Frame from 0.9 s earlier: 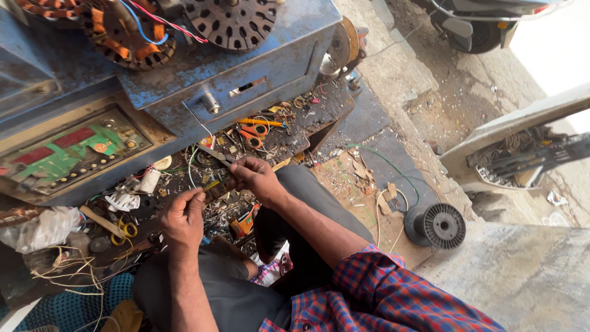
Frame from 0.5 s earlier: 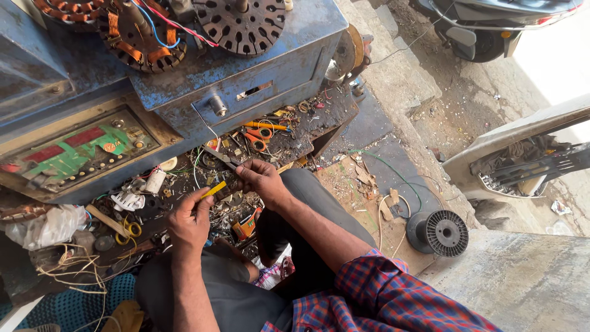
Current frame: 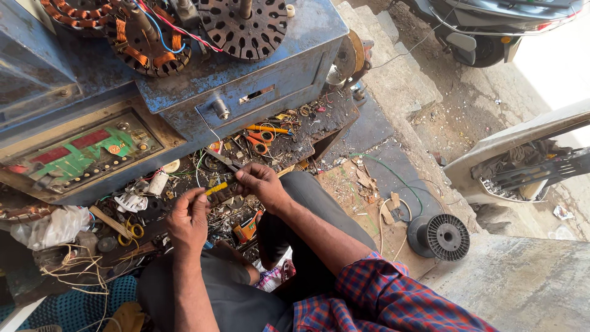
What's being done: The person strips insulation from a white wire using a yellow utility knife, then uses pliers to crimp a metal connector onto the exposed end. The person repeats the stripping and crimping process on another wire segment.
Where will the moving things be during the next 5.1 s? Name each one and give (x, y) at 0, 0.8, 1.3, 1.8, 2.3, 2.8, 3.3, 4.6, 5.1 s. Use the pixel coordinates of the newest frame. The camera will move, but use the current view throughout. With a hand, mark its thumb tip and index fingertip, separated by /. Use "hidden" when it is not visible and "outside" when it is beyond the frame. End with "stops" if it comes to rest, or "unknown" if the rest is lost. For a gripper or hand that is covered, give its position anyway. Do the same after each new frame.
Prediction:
yellow utility knife: (218, 188) (226, 197) (223, 190) (215, 192) (215, 200) (215, 199) (197, 199) hidden (180, 203)
left hand: (203, 196)/(202, 192) (228, 202)/(225, 195) (212, 203)/(206, 194) (203, 199)/(200, 193) (205, 200)/(201, 194) (204, 197)/(199, 190) (183, 196)/(178, 192) (223, 197)/(221, 194) (162, 200)/(157, 200)
right hand: (239, 173)/(239, 179) (238, 177)/(240, 184) (245, 169)/(244, 175) (237, 183)/(232, 182) (227, 199)/(223, 196) (228, 202)/(223, 197) (228, 200)/(227, 197) (226, 202)/(228, 201) (227, 207)/(226, 206)

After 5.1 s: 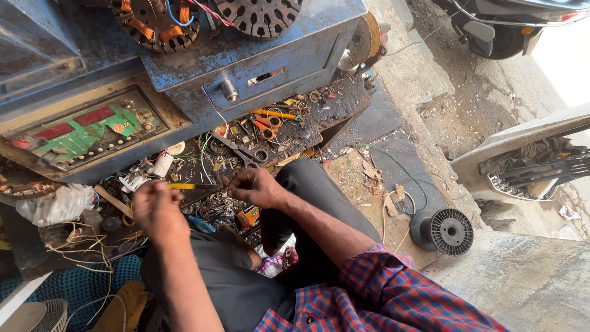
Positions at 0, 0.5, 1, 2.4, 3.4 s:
yellow utility knife: (183, 186) (186, 187) (188, 189) (232, 183) (228, 175)
left hand: (166, 183)/(160, 182) (223, 186)/(221, 182) (171, 185)/(168, 184) (225, 191)/(221, 191) (224, 183)/(221, 182)
right hand: (231, 192)/(230, 191) (230, 190)/(231, 189) (230, 185)/(230, 183) (244, 157)/(244, 162) (238, 154)/(236, 155)

